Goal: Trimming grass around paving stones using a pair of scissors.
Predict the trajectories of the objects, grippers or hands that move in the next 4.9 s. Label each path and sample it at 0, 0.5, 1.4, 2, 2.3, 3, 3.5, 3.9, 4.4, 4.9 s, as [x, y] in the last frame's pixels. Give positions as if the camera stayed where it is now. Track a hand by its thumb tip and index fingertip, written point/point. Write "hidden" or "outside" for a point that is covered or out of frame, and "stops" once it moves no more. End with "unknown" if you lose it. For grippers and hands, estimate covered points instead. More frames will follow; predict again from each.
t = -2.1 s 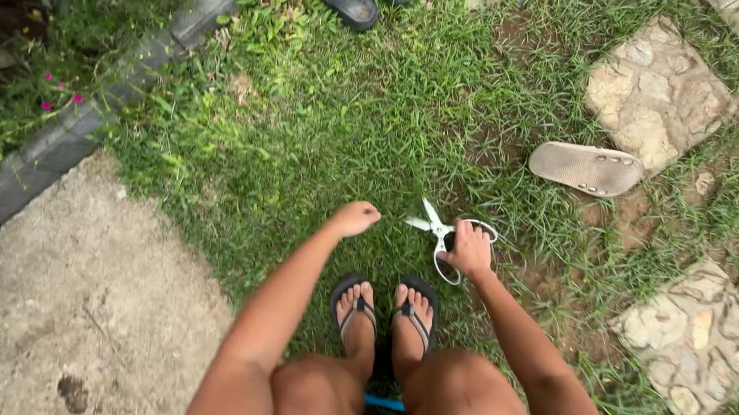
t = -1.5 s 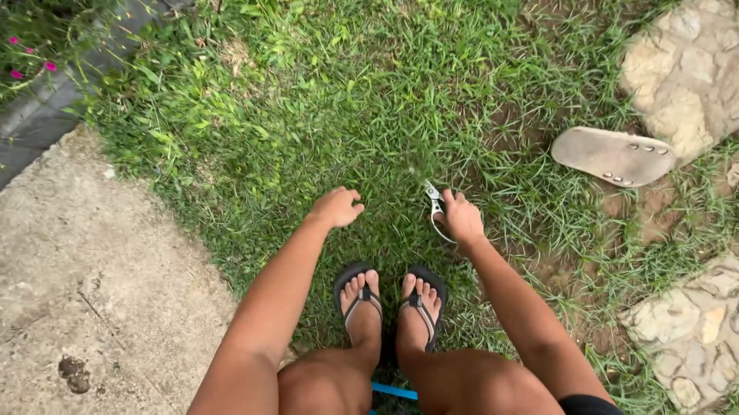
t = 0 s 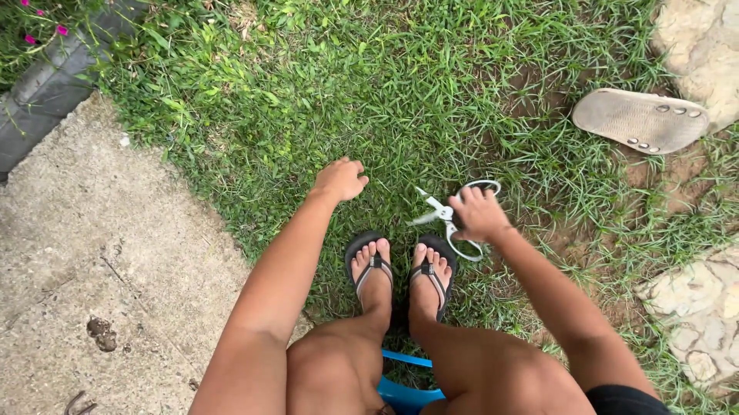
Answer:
white-handled scissors: [448, 214] [464, 188] [420, 130] [415, 120] [432, 124] [442, 103] [426, 82] [428, 96] [372, 86] [360, 61]
left hand: [367, 180]/[360, 170] [366, 182]/[361, 173] [380, 170]/[377, 162] [371, 173]/[367, 164] [372, 173]/[368, 165] [373, 171]/[372, 173] [373, 171]/[374, 170] [364, 168]/[363, 168] [341, 169]/[342, 168] [318, 172]/[317, 171]
right hand: [454, 240]/[454, 202] [458, 212]/[473, 179] [423, 155]/[432, 122] [421, 139]/[424, 115] [418, 151]/[444, 120] [445, 123]/[456, 103] [416, 109]/[443, 79] [420, 127]/[443, 89] [363, 120]/[387, 80] [349, 87]/[375, 68]

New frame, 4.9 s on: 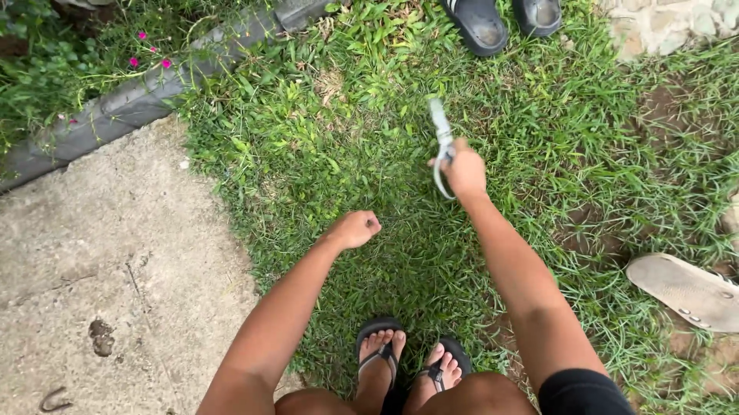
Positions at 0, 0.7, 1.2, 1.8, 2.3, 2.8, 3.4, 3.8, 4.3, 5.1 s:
white-handled scissors: [445, 143] [458, 220] [438, 203] [477, 235] [491, 213] [486, 210] [507, 196] [620, 222] [653, 243] [630, 38]
beige slide sandal with striped strap: [688, 293] [688, 293] [688, 293] [688, 293] [688, 293] [688, 293] [688, 293] [688, 293] [688, 293] outside
black slide sandal with white stripes: [476, 23] [476, 23] [476, 23] [476, 23] [476, 23] [476, 23] [476, 23] [476, 23] [476, 23] outside
left hand: [380, 229]/[377, 226] [380, 220]/[380, 218] [384, 222]/[383, 219] [391, 221]/[389, 217] [390, 226]/[387, 222] [393, 223]/[390, 220] [399, 225]/[398, 221] [422, 182]/[421, 175] [547, 179]/[543, 172] outside
right hand: [428, 161]/[455, 151] [450, 245]/[468, 218] [440, 222]/[452, 202] [459, 261]/[475, 254] [478, 231]/[510, 213] [485, 229]/[499, 215] [493, 212]/[524, 203] [571, 230]/[624, 230] [637, 254]/[673, 244] [592, 61]/[643, 23]

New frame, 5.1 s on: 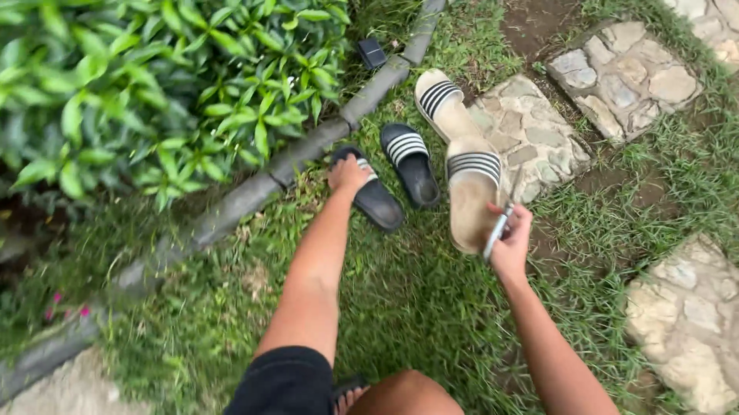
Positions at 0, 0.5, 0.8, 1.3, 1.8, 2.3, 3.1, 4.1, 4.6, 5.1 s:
white-handled scissors: [506, 216] [504, 210] [524, 219] [541, 235] [534, 186] [476, 113] [524, 261] [553, 240] [565, 260] [513, 309]
beige slide sandal with striped strap: [473, 196] [469, 183] [495, 187] [503, 198] [491, 148] [438, 101] [453, 142] stops
beige slide sandal with striped strap: [446, 107] [446, 107] [446, 107] [457, 97] [419, 119] [412, 130] [425, 162] stops
black slide sandal with white stripes: [368, 189] [336, 183] stops
black slide sandal with white stripes: [410, 164] [420, 158] [381, 142] [367, 145] stops
left hand: [367, 161]/[347, 151] [417, 144]/[396, 120] [391, 147]/[379, 113] [461, 117]/[455, 104] [438, 145]/[411, 128] [421, 159]/[402, 133] [431, 234]/[431, 221] [429, 276]/[425, 264] [409, 294]/[404, 282] [429, 305]/[423, 294]
right hand: [487, 232]/[510, 206] [479, 224]/[504, 204] [502, 227]/[529, 209] [513, 234]/[548, 222] [503, 183]/[540, 168] [471, 120]/[487, 96] [523, 282]/[541, 251] [539, 261]/[571, 233] [557, 282]/[574, 258] [524, 332]/[529, 307]

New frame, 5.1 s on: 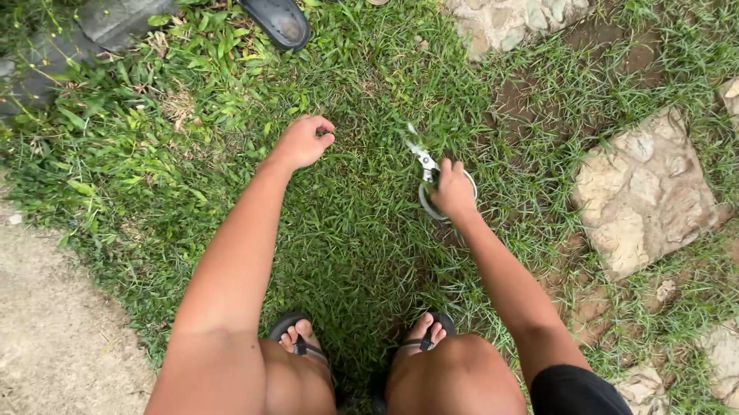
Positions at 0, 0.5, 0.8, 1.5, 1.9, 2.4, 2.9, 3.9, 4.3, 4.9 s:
white-handled scissors: [428, 165] [397, 162] [418, 145] [423, 131] [430, 112] [371, 116] [357, 138] [342, 210] [443, 224] [435, 205]
left hand: [333, 138]/[331, 129] [340, 188]/[340, 177] [328, 188]/[329, 176] [303, 177]/[301, 165] [302, 178]/[300, 164] [287, 180]/[286, 168] [245, 185]/[242, 172] [270, 178]/[268, 163] [311, 177]/[311, 162] [292, 184]/[291, 170]
right hand: [433, 188]/[444, 165] [391, 189]/[412, 154] [409, 174]/[432, 143] [422, 159]/[439, 130] [419, 138]/[448, 111] [360, 139]/[388, 110] [354, 159]/[369, 127] [345, 239]/[348, 198] [433, 246]/[458, 219] [417, 222]/[445, 206]

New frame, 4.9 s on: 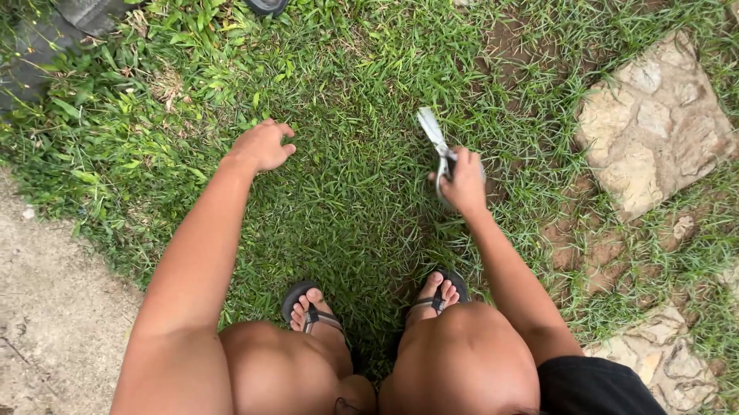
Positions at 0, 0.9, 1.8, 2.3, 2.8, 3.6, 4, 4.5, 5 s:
white-handled scissors: [443, 152] [406, 159] [404, 176] [366, 184] [496, 157] [468, 139] [431, 110] [462, 89] [460, 73]
left hand: [295, 149]/[292, 135] [304, 147]/[302, 132] [303, 145]/[301, 131] [304, 141]/[301, 125] [389, 139]/[390, 125] [366, 141]/[366, 129] [362, 147]/[362, 135] [366, 142]/[366, 131] [346, 141]/[345, 129]
right hand: [427, 172]/[454, 151] [414, 179]/[419, 158] [410, 199]/[415, 167] [374, 196]/[379, 184] [476, 177]/[498, 162] [451, 159]/[485, 134] [427, 133]/[445, 106] [441, 115]/[481, 90] [442, 95]/[471, 82]

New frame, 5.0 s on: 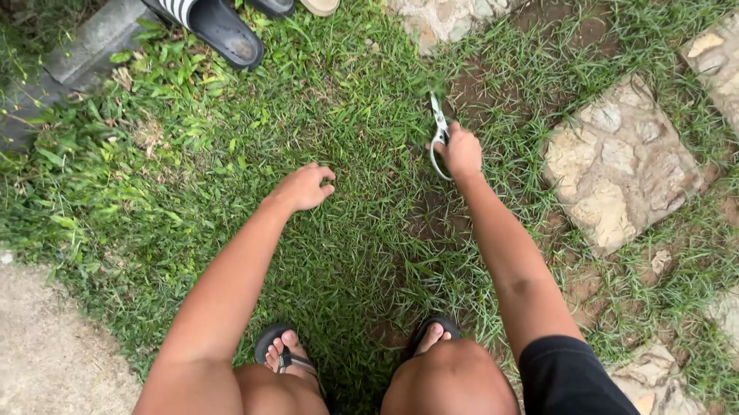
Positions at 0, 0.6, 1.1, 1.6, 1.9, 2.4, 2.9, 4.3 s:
white-handled scissors: [441, 127] [420, 108] [401, 103] [404, 110] [395, 151] [373, 142] [506, 193] [463, 189]
left hand: [332, 188]/[332, 177] [327, 190]/[328, 179] [325, 186]/[325, 176] [329, 180]/[332, 171] [332, 181]/[333, 172] [333, 184]/[334, 174] [356, 192]/[356, 182] [357, 192]/[359, 181]
right hand: [425, 146]/[452, 135] [409, 137]/[438, 101] [392, 132]/[417, 95] [394, 130]/[414, 117] [391, 175]/[410, 141] [382, 156]/[389, 138] [500, 201]/[511, 191] [453, 208]/[477, 194]

